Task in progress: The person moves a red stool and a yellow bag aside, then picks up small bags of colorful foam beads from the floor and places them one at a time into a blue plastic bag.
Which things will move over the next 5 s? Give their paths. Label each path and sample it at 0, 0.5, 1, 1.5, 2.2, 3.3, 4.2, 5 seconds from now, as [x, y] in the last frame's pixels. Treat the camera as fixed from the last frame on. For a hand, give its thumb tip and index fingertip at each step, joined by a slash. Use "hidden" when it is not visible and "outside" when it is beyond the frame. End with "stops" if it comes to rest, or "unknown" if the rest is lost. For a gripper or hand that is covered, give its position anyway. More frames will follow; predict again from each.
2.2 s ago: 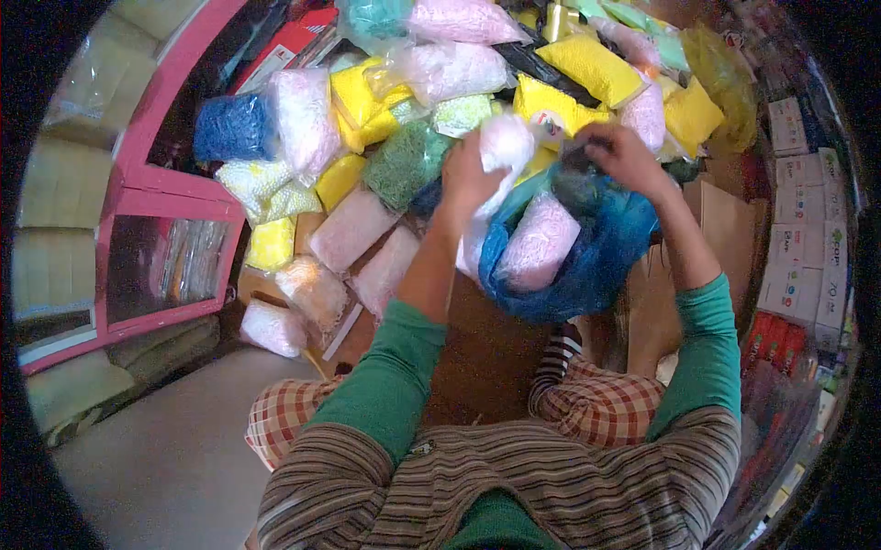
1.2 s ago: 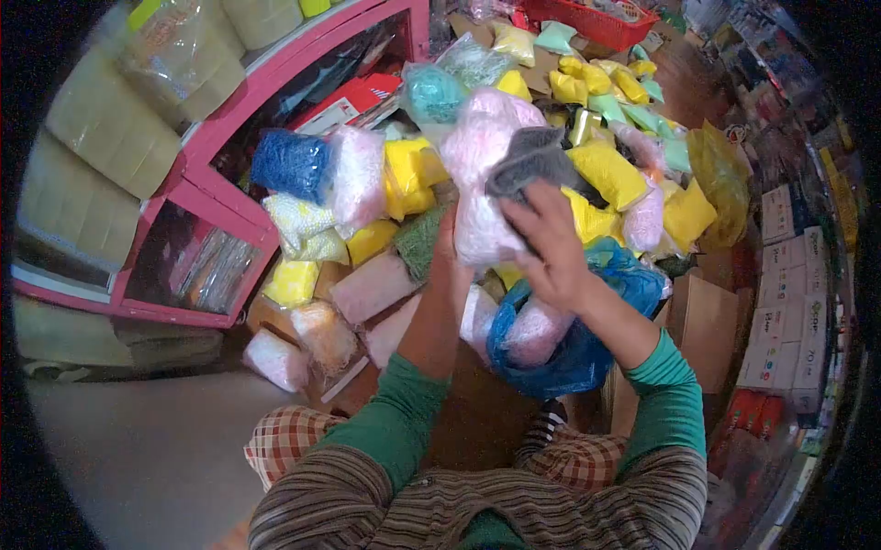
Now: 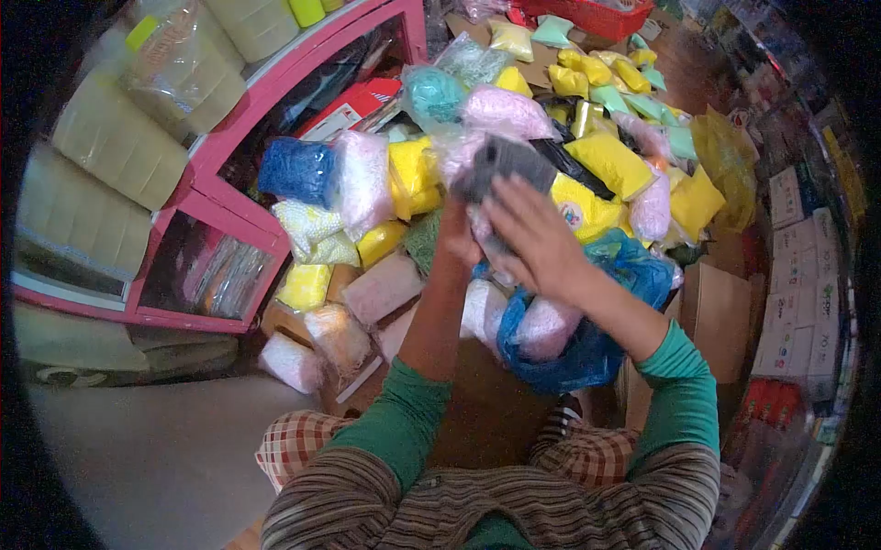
dark gray cloth: [502, 168] [551, 213] [614, 267] [653, 305] [563, 190] [552, 120] [513, 189] [591, 227]
blue plastic bag: [585, 323] [585, 323] [598, 351] [597, 326] [579, 323] stops
pale pink foam bead bag: [475, 186] [485, 208] [605, 286] [608, 301] [597, 305] stops
yellow foam bead bag with round label: [581, 209] [581, 209] [581, 209] [581, 209] [564, 207] [530, 215] [469, 175] [464, 186]
left hand: [470, 190]/[488, 165] [414, 194]/[454, 176] [591, 240]/[600, 249] [614, 320]/[594, 282] [493, 198]/[501, 202] [501, 194]/[517, 197] [453, 167]/[446, 150] [486, 215]/[510, 218]
right hand: [505, 255]/[491, 202] [558, 224]/[546, 203] [611, 320]/[612, 316] [654, 302]/[658, 296] [575, 218]/[583, 178] [552, 146]/[549, 123] [518, 226]/[511, 195] [591, 229]/[586, 213]

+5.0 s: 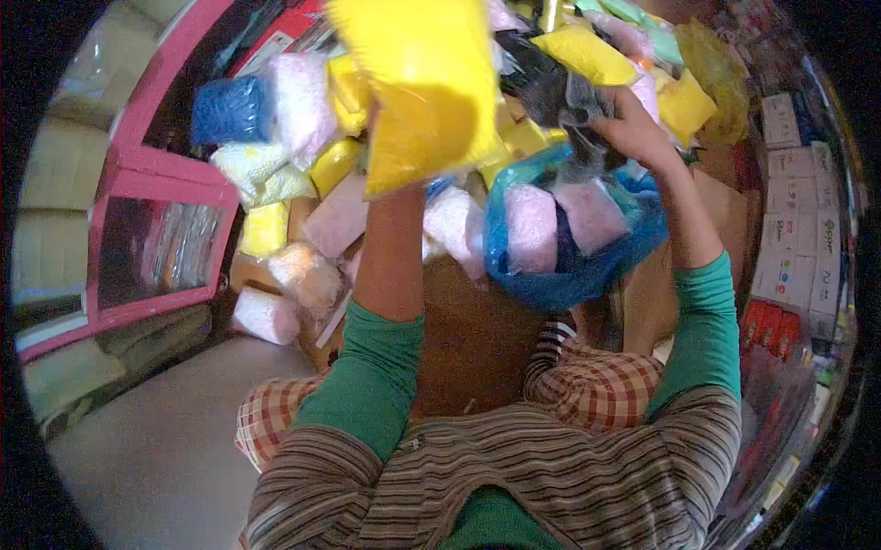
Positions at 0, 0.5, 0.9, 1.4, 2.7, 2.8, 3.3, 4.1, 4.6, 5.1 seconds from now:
dark gray cloth: [584, 121] [665, 152] [711, 127] [713, 167] [465, 60] [507, 65] outside [512, 54] [471, 62] [514, 10]
blue plastic bag: [571, 236] [623, 209] [623, 179] [639, 211] [591, 226] stops
pale pink foam bead bag: [592, 214] [592, 214] [654, 137] hidden hidden hidden hidden hidden hidden hidden
yellow foam bead bag with round label: [420, 85] [601, 225] [602, 112] [615, 208] [583, 260] stops
pale pink foam bead bag with loose clear wrap: [455, 53] [455, 53] [455, 53] [455, 53] [435, 23] [458, 4] [448, 83] [406, 101] [450, 139] [484, 121]
left hand: [451, 115]/[481, 118] [585, 205]/[554, 157] [547, 188]/[527, 147] [602, 306]/[606, 294] [462, 120]/[454, 78] [424, 81]/[406, 49] [439, 56]/[426, 43] [357, 85]/[394, 56] [418, 76]/[483, 60] [460, 77]/[487, 66]
right hand: [584, 123]/[576, 105] [678, 168]/[678, 151] [741, 141]/[734, 113] [728, 155]/[727, 123] [479, 57]/[472, 21] [510, 45]/[505, 23] outside [506, 94]/[501, 1] [476, 80]/[444, 6] [514, 11]/[489, 7]

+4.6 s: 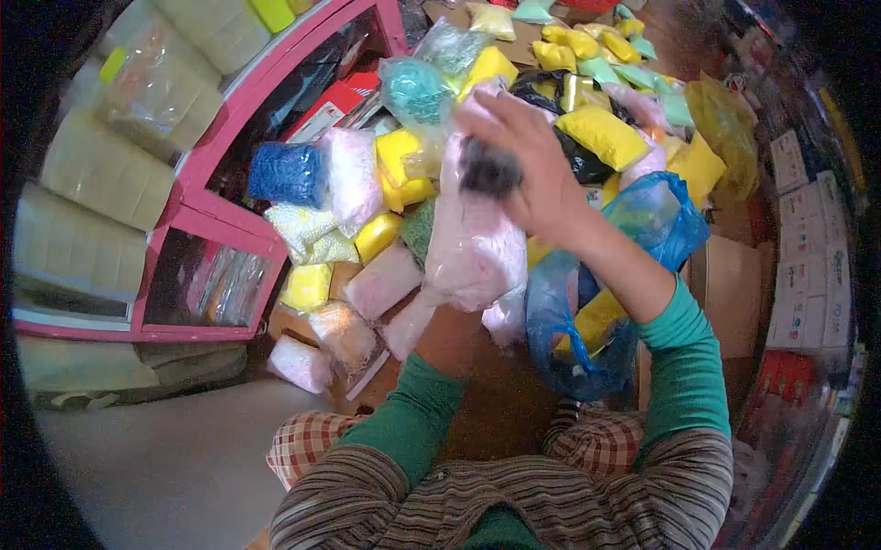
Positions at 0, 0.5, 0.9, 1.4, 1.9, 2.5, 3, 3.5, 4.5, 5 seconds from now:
dark gray cloth: [490, 168] [525, 113] [540, 127] [465, 193] [479, 166] [669, 228] [662, 104] [617, 126] [491, 189] [551, 215]
pale pink foam bead bag with loose clear wrap: [475, 227] [501, 211] [528, 204] [493, 174] [443, 175] [630, 288] [604, 272] [581, 278] stops
yellow foam bead bag: [602, 137] [602, 137] [602, 137] [602, 137] [602, 137] [602, 137] [602, 137] [594, 104] [438, 174] [498, 186]
left hand: [452, 174]/[501, 162] [483, 173]/[505, 162] [505, 170]/[506, 157] [460, 178]/[463, 153] [427, 167]/[432, 154] [626, 270]/[611, 233] [603, 250]/[592, 219] [541, 196]/[535, 174] [408, 179]/[443, 153] [444, 159]/[464, 145]
right hand: [494, 181]/[470, 123] [524, 116]/[506, 109] [527, 141]/[528, 131] [476, 233]/[456, 201] [502, 200]/[469, 154] [659, 231]/[664, 220] [647, 125]/[659, 105] [611, 142]/[620, 114] [499, 229]/[477, 212] [542, 147]/[516, 136]

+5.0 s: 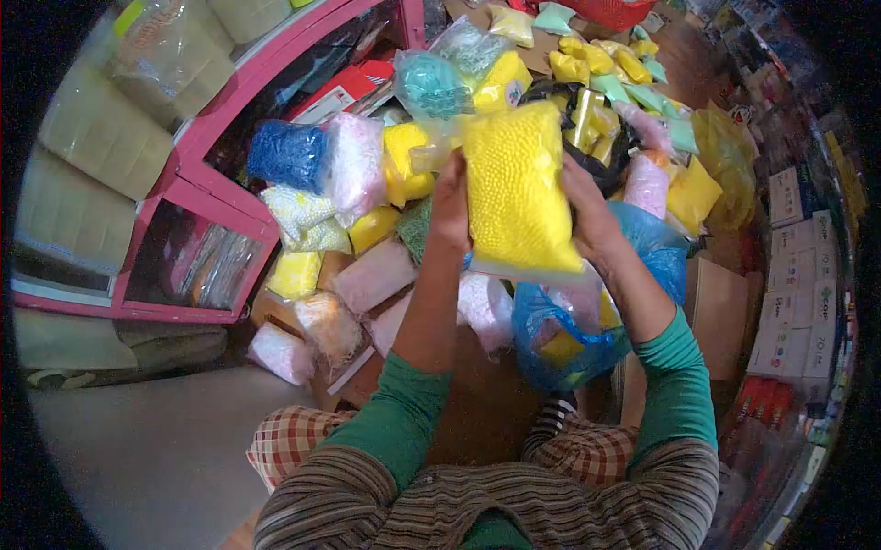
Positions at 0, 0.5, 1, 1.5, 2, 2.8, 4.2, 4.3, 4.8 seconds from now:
dark gray cloth: [562, 227] [604, 255] [635, 278] [676, 290] [724, 266] [689, 143] [586, 144] [602, 125] [547, 170]
pink foam bead bag marked 10: [550, 209] [550, 209] [550, 209] [550, 209] [550, 209] [540, 209] [475, 132] [528, 150] [456, 155]
yellow foam bead bag: [516, 192] [553, 184] [538, 168] [647, 291] [646, 285] [641, 290] stops
left hand: [461, 158]/[480, 147] [497, 164]/[488, 145] [481, 151]/[501, 137] [629, 263]/[615, 246] [635, 290]/[604, 244] [534, 222]/[521, 216] [454, 180]/[440, 147] [490, 194]/[482, 158] [438, 158]/[463, 145]
right hand: [564, 159]/[538, 145] [579, 151]/[549, 134] [618, 251]/[622, 228] [676, 246]/[677, 240] [720, 225]/[721, 219] [722, 148]/[725, 129] [633, 121]/[611, 108] [620, 118]/[587, 98] [481, 266]/[484, 177]

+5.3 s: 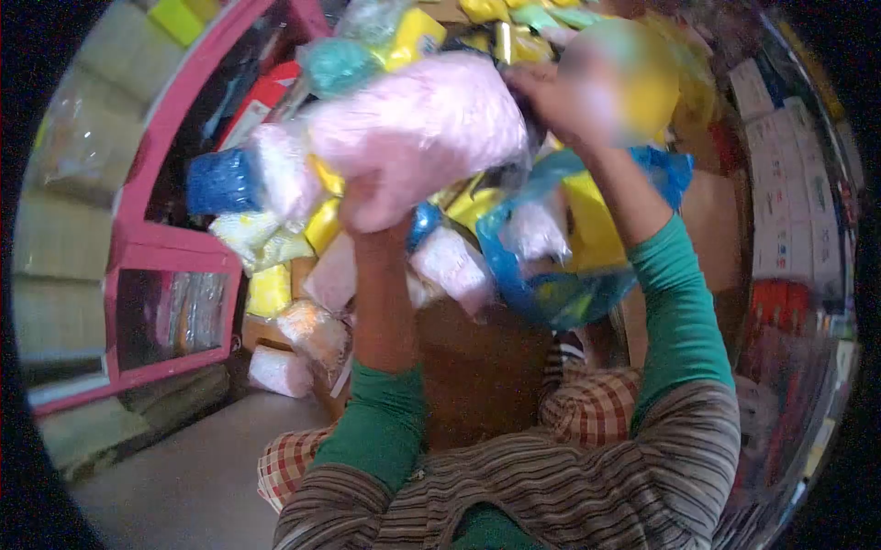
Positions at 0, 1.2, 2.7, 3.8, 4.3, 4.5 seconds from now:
dark gray cloth: [526, 110] [633, 187] [544, 44] [531, 61] [634, 181] [679, 170]
blue plastic bag: [571, 241] [586, 232] [560, 249] [560, 249] [590, 240] [609, 240]
pink foam bead bag marked 10: [420, 131] [589, 201] [602, 196] stops
green and white foam bead bag: [431, 133] [431, 133] [460, 91] [493, 172] [571, 207] [575, 223]
left hand: [366, 185]/[391, 150] [562, 221]/[564, 184] [392, 134]/[392, 111] [447, 156]/[474, 145] [561, 177]/[560, 171] [568, 194]/[559, 196]
right hand: [507, 77]/[500, 86] [617, 163]/[621, 151] [553, 45]/[548, 39] [526, 65]/[523, 54] [643, 187]/[645, 161] [674, 140]/[668, 136]

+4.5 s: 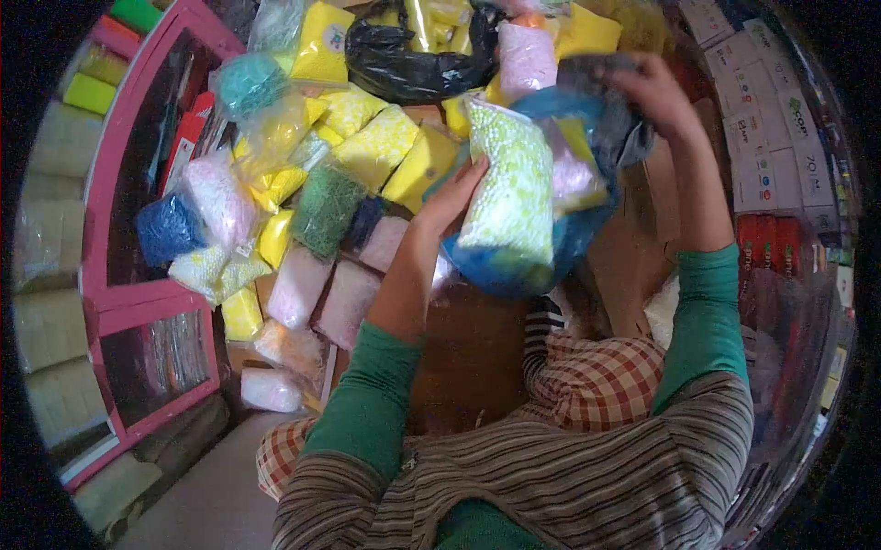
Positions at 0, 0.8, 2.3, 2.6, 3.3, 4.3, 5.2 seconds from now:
dark gray cloth: [613, 103] [609, 62] [631, 62] outside [191, 66] [317, 35] [305, 122]
blue plastic bag: [537, 199] [536, 174] [531, 174] [451, 216] stops
green and white foam bead bag: [507, 186] [443, 238] [419, 218] [406, 235] stops
pink and white foam bead bag: [220, 199] [220, 199] [220, 199] [214, 186] [240, 114] [328, 92] [346, 165]
left hand: [489, 157]/[488, 159] [434, 206]/[425, 211] [422, 243]/[433, 202] [235, 189]/[194, 198] [206, 176]/[232, 132] [251, 133]/[243, 117] [304, 128]/[288, 105]
right hand: [599, 71]/[594, 68] [609, 25]/[602, 29] [637, 26]/[640, 22] outside [189, 90]/[206, 64] [311, 53]/[308, 28] [272, 81]/[256, 77]

